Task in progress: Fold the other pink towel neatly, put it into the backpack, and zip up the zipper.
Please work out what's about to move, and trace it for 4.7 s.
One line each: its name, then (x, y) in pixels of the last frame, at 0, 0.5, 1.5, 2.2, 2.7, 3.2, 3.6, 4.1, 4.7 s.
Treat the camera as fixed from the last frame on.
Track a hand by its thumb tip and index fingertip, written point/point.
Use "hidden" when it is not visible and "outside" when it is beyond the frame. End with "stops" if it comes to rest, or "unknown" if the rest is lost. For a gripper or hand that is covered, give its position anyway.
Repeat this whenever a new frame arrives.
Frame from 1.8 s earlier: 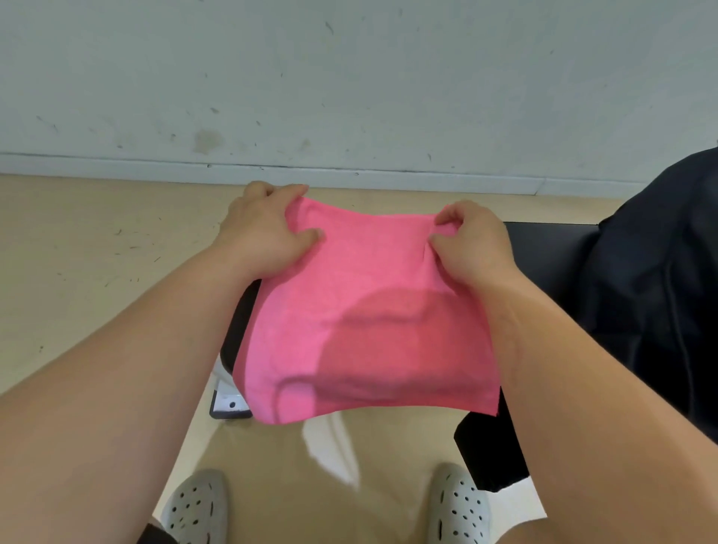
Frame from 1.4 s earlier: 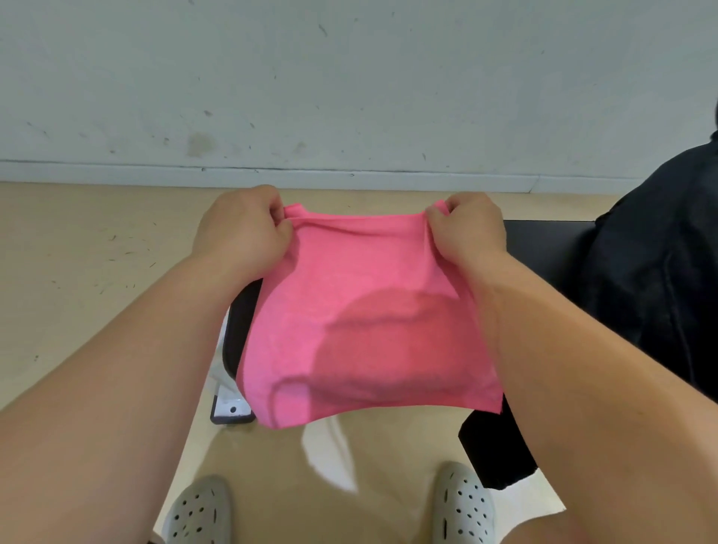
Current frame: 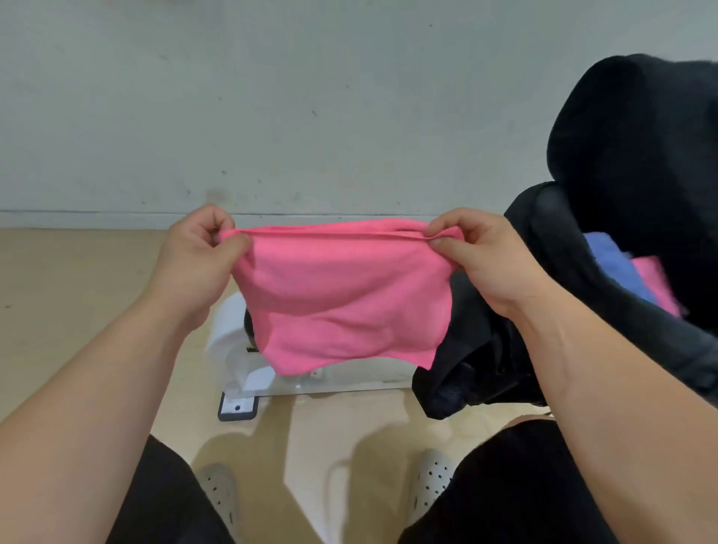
pink towel: (346, 294) (341, 335) (333, 312) (333, 293) stops
left hand: (243, 240)/(230, 242) (233, 251)/(236, 240) (269, 236)/(270, 231) (252, 265)/(258, 265) (254, 332)/(258, 328) (313, 299)/(301, 270) (323, 326)/(301, 278) (274, 286)/(263, 286) (271, 283)/(269, 268)
right hand: (430, 244)/(425, 236) (448, 255)/(466, 268) (397, 240)/(393, 240) (404, 286)/(403, 281) (413, 326)/(414, 323) (335, 270)/(337, 246) (327, 308)/(350, 260) (305, 294)/(324, 261) (320, 275)/(331, 256)

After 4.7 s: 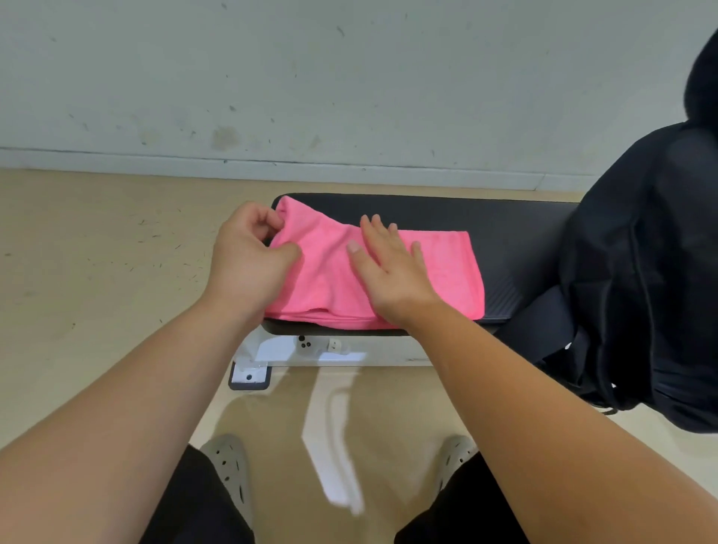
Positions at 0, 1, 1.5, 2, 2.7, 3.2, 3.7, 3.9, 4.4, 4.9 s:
pink towel: (368, 275) (441, 262) (431, 267) (439, 269) (424, 276) (415, 304) (402, 284) (404, 284) (416, 267) (401, 270)
left hand: (288, 251)/(286, 233) (447, 267)/(411, 232) (434, 263)/(406, 223) (444, 274)/(415, 225) (419, 283)/(375, 247) (395, 286)/(385, 260) (396, 299)/(394, 220) (389, 286)/(374, 251) (401, 280)/(399, 236) (396, 282)/(384, 236)
right hand: (352, 244)/(364, 218) (471, 242)/(478, 208) (456, 255)/(464, 226) (471, 258)/(464, 247) (436, 260)/(441, 230) (424, 297)/(442, 216) (420, 289)/(435, 216) (429, 284)/(435, 252) (422, 270)/(441, 272) (413, 252)/(427, 210)

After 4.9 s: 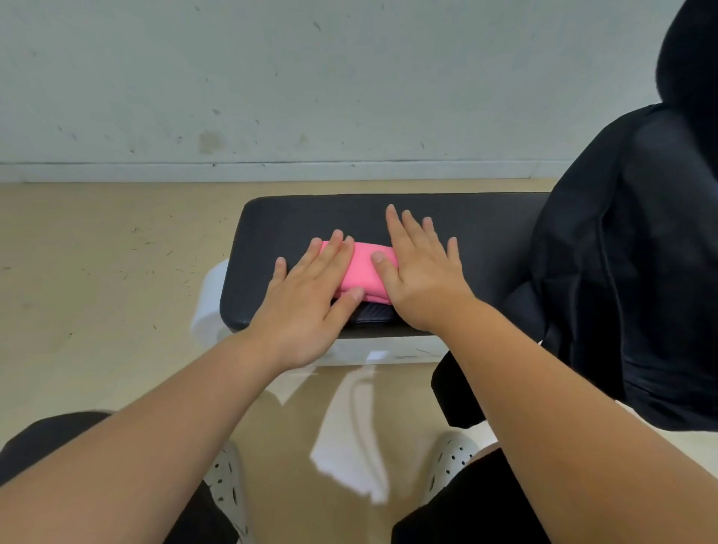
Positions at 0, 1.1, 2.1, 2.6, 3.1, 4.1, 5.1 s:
pink towel: (366, 271) (370, 279) outside outside outside (504, 170) (362, 156)
black backpack: (632, 256) (632, 256) (687, 235) (600, 213) (556, 220) (573, 221) (554, 223)
left hand: (356, 285)/(348, 238) (359, 287)/(355, 255) (715, 289)/(700, 233) (545, 276)/(528, 259) (562, 332)/(510, 301) (462, 283)/(463, 239) (526, 329)/(510, 268)
right hand: (378, 253)/(393, 208) (376, 289)/(384, 250) outside outside outside (513, 156)/(538, 115) (521, 255)/(575, 218)

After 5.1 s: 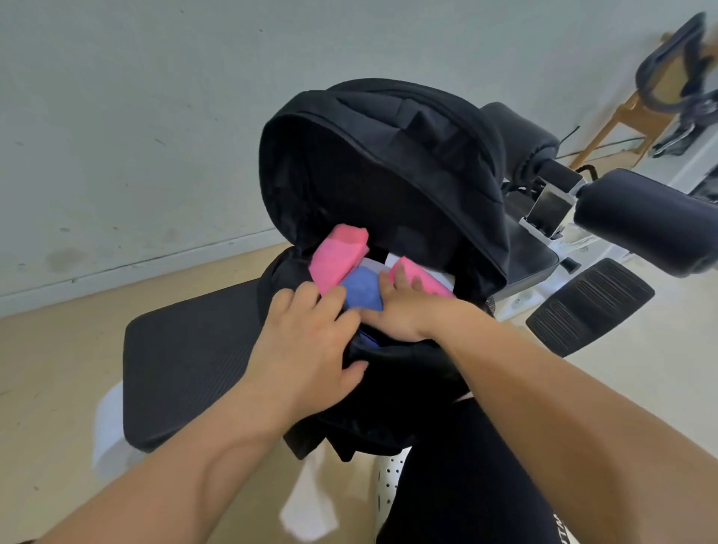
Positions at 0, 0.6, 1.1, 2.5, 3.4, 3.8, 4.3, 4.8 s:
black backpack: (381, 269) (370, 276) (248, 289) (276, 289) (265, 289) (275, 276) (278, 277) (279, 266)
left hand: (358, 362)/(341, 324) (349, 346)/(332, 342) (256, 359)/(234, 356) (397, 264)/(380, 259) (349, 266)/(342, 285) (358, 234)/(345, 251) (365, 226)/(358, 251) (359, 204)/(354, 227)
right hand: (353, 308)/(384, 270) (447, 253)/(487, 220) (356, 263)/(340, 254) (389, 257)/(408, 285) (364, 280)/(356, 276) (386, 256)/(380, 252) (377, 249)/(381, 257) (397, 226)/(402, 237)

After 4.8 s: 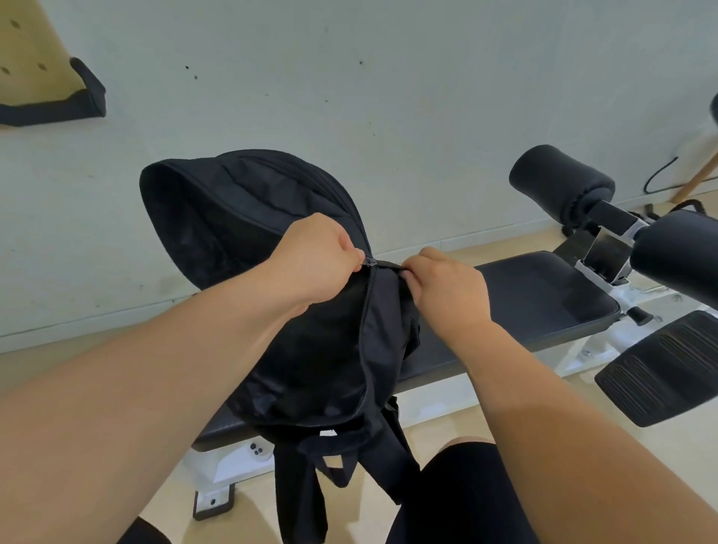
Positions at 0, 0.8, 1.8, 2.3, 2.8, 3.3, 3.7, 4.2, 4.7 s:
black backpack: (297, 297) (290, 305) (285, 314) (277, 306) (269, 321) (254, 341) (259, 339) (313, 331) (302, 329)
left hand: (358, 248)/(354, 267) (352, 252)/(355, 273) (330, 248)/(333, 269) (272, 226)/(282, 246) (203, 265)/(209, 286) (202, 315)/(214, 334) (198, 316)/(203, 335) (197, 345)/(198, 363) (180, 326)/(181, 339)
right hand: (406, 266)/(413, 276) (397, 281)/(392, 273) (384, 269)/(392, 283) (326, 259)/(327, 242) (338, 281)/(345, 285) (210, 346)/(233, 303) (256, 324)/(277, 331) (202, 370)/(219, 345) (234, 332)/(257, 337)

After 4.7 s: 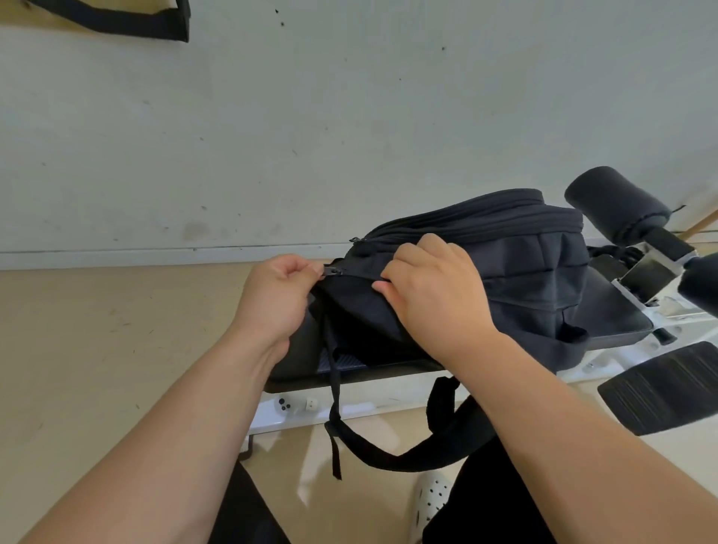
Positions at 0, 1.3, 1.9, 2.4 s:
black backpack: (449, 286) (457, 304) (424, 302) (364, 307)
left hand: (317, 264)/(323, 276) (314, 298)/(332, 324) (333, 264)/(329, 269) (271, 298)/(269, 313)
right hand: (378, 278)/(397, 286) (331, 280)/(349, 294) (406, 282)/(449, 230) (359, 310)/(386, 251)

